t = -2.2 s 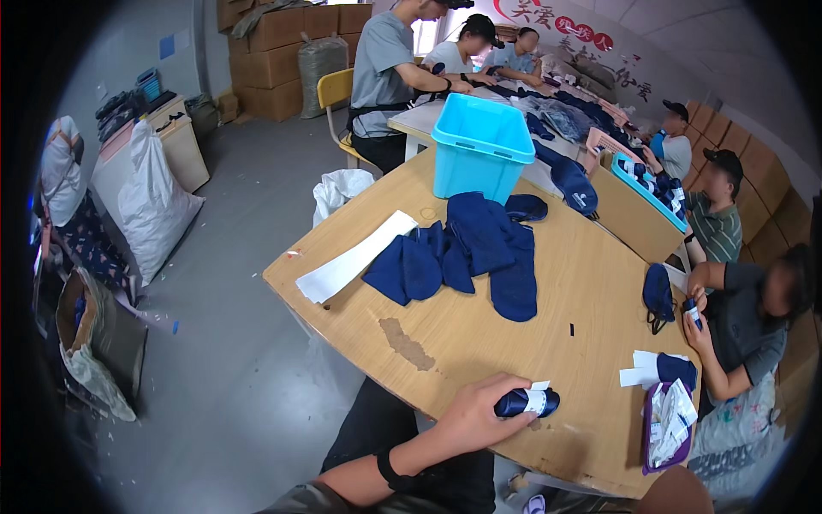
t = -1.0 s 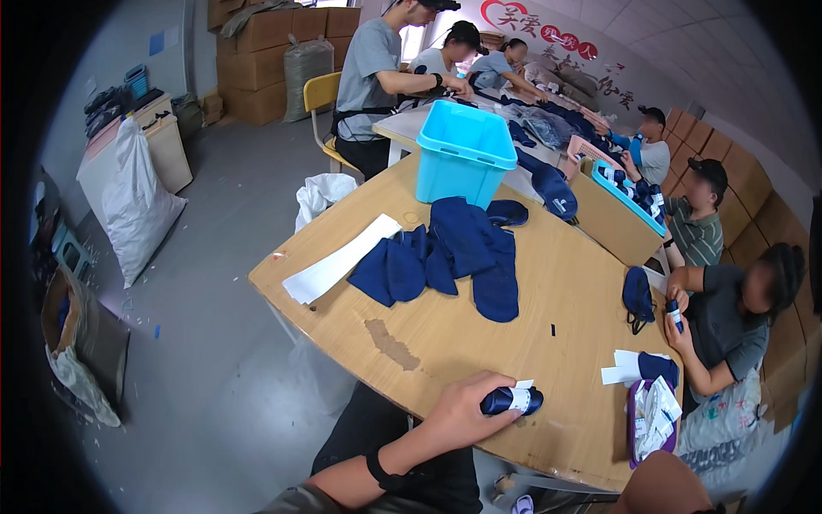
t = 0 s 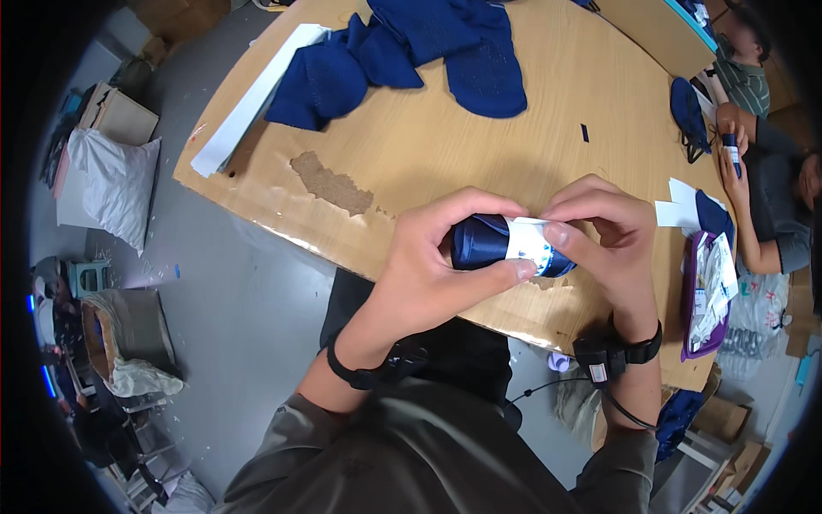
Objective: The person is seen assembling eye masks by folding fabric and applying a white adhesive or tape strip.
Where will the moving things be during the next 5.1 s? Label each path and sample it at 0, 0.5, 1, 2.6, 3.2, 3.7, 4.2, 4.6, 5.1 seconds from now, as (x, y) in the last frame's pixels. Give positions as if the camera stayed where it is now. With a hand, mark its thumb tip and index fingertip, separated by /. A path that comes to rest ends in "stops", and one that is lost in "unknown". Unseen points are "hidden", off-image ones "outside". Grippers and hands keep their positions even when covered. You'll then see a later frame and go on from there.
rolled navy eye mask with white paper band: (516, 244) (514, 245) (517, 251) (519, 255) (520, 253) (521, 255) (519, 260) (526, 269) (528, 274)
left hand: (523, 269)/(518, 218) (516, 272)/(510, 218) (522, 278)/(521, 222) (521, 278)/(521, 217) (521, 277)/(518, 204) (524, 279)/(523, 206) (525, 284)/(524, 212) (528, 296)/(535, 211) (528, 299)/(540, 210)
right hand: (544, 232)/(542, 213) (544, 233)/(545, 217) (551, 246)/(546, 229) (549, 229)/(546, 207) (543, 256)/(531, 222) (547, 259)/(532, 228) (543, 246)/(524, 226) (541, 230)/(533, 227) (548, 228)/(537, 221)

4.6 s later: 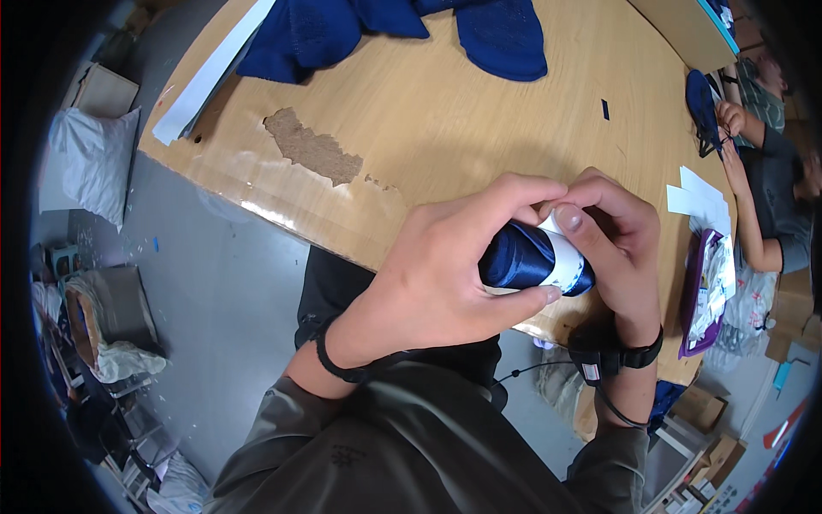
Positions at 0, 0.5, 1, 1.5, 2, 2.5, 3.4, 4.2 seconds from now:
small white adhesive backing strip: hidden hidden hidden hidden (582, 230) (629, 186) (591, 193) (718, 299)
left hand: (538, 288)/(556, 192) (538, 292)/(562, 192) (541, 293)/(566, 193) (543, 297)/(566, 196) (540, 296)/(567, 197) (542, 295)/(563, 195) (528, 282)/(534, 186) (523, 281)/(534, 189)
right hand: (560, 215)/(549, 210) (567, 213)/(554, 204) (576, 208)/(561, 187) (579, 216)/(575, 181) (585, 216)/(598, 183) (642, 167)/(638, 143) (607, 180)/(610, 163) (723, 296)/(727, 289)

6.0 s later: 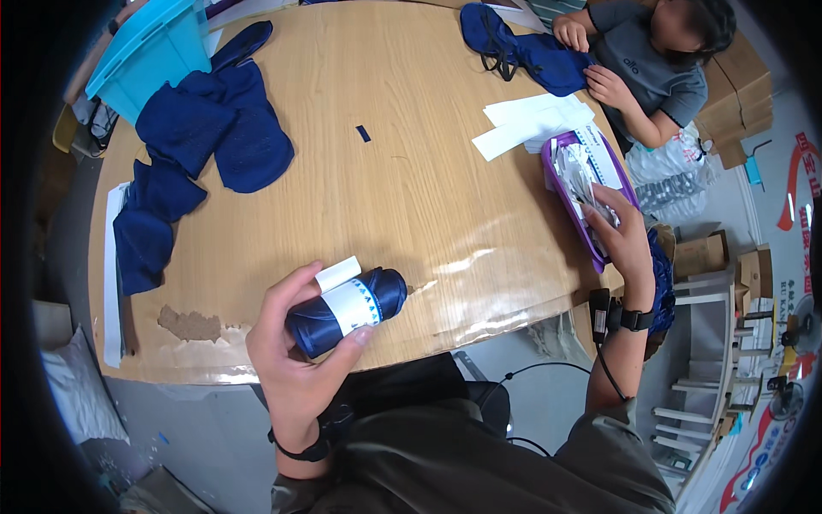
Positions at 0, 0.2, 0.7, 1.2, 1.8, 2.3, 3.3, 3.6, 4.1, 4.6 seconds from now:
rolled navy eye mask with white paper band: (347, 310) (345, 309) (344, 310) (344, 310) (343, 309) (358, 311) (344, 324) (362, 317) (364, 319) (379, 306)
left hand: (363, 332)/(316, 269) (361, 332)/(314, 268) (359, 333)/(312, 270) (355, 331)/(311, 266) (357, 332)/(296, 257) (368, 333)/(319, 254) (358, 338)/(328, 295) (375, 329)/(349, 286) (372, 338)/(353, 292) (383, 332)/(361, 284)
right hand: (586, 209)/(595, 191) (586, 210)/(595, 192) (584, 208)/(593, 188) (592, 203)/(597, 185) (665, 208)/(648, 186) (386, 321)/(367, 261) (369, 310)/(359, 298) (385, 302)/(377, 286) (397, 340)/(382, 318) (396, 333)/(417, 297)

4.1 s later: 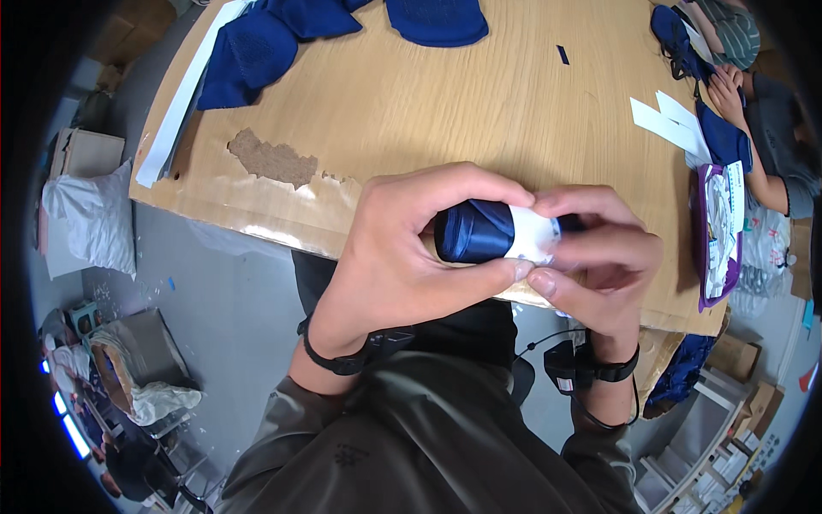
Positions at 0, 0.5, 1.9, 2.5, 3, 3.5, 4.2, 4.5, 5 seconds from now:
rolled navy eye mask with white paper band: (511, 234) (536, 228) (487, 224) (485, 233) (486, 234) (482, 243) (495, 239) (495, 242) (498, 256)
left hand: (508, 260)/(516, 198) (524, 258)/(530, 193) (487, 235)/(478, 170) (484, 243)/(482, 177) (488, 244)/(491, 194) (476, 234)/(475, 198) (500, 275)/(500, 213) (502, 275)/(503, 215) (500, 289)/(508, 229)
right hand: (532, 274)/(539, 241) (536, 266)/(583, 237) (500, 256)/(540, 232) (501, 261)/(510, 226) (507, 258)/(512, 234) (495, 269)/(509, 211) (508, 252)/(510, 208) (509, 255)/(510, 213) (515, 276)/(520, 222)

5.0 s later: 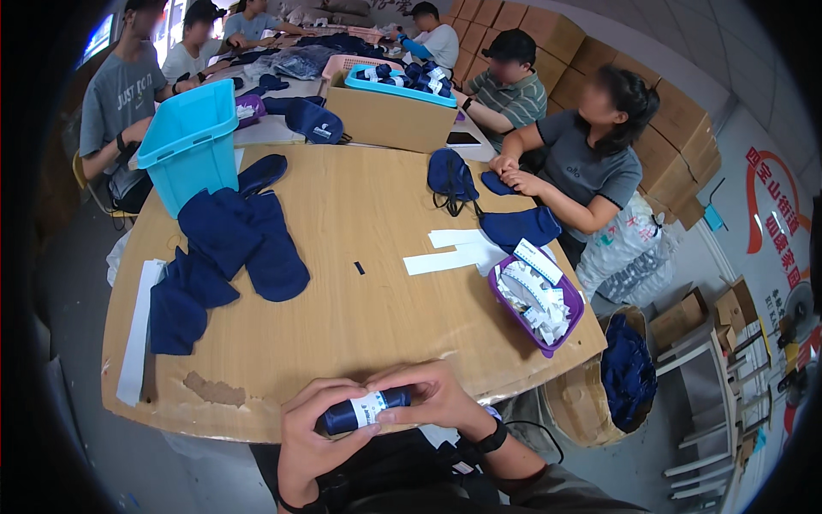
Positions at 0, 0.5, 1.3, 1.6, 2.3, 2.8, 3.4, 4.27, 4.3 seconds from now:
rolled navy eye mask with white paper band: (366, 410) (371, 418) (210, 511) (203, 504) (207, 502) (152, 445) (136, 364) hidden hidden
left hand: (378, 427)/(361, 394) (380, 435)/(364, 403) outside/(231, 512) (210, 509)/(212, 499) (194, 505)/(191, 483) (146, 451)/(147, 437) (124, 365)/(134, 368) (130, 383)/(137, 369) (132, 398)/(138, 385)
right hand: (383, 416)/(370, 386) (388, 377)/(382, 383) (389, 368)/(391, 388) (394, 360)/(396, 383) (386, 355)/(392, 377) (402, 348)/(418, 364) (406, 352)/(426, 367) (435, 362)/(454, 385) (428, 360)/(449, 383)

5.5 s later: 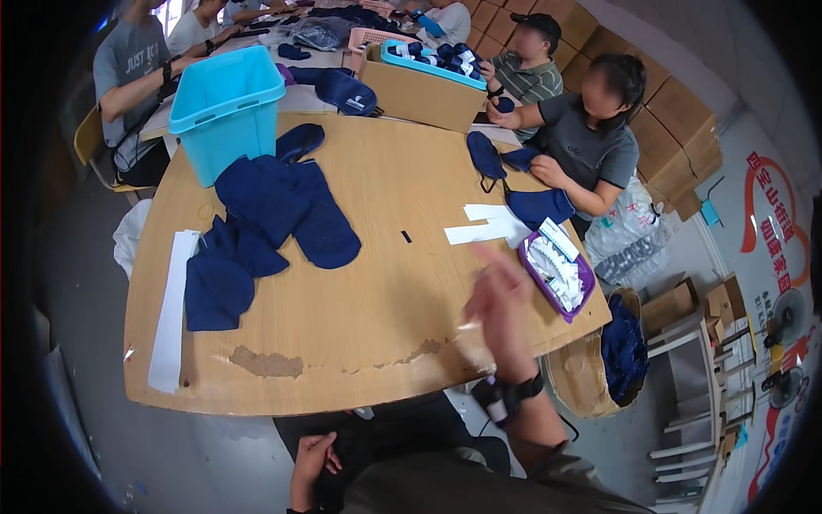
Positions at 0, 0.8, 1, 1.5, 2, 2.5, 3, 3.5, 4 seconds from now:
flat navy fabric piece: (322, 224) (322, 224) (322, 224) (319, 220) (321, 198) (379, 220) (400, 417) (398, 432) (393, 437)
left hand: (333, 432)/(330, 453) (334, 427)/(331, 448) (337, 429)/(335, 453) (338, 419)/(340, 445) (340, 425)/(343, 447) (311, 448)/(316, 458) (354, 428)/(329, 380) (375, 431)/(373, 421) (367, 438)/(367, 427)
right hand: (479, 276)/(470, 251) (469, 216)/(465, 191) (401, 296)/(388, 286) (337, 267)/(329, 248) (350, 219)/(340, 205) (395, 220)/(381, 192) (424, 421)/(391, 386) (421, 439)/(412, 418) (399, 440)/(413, 428)

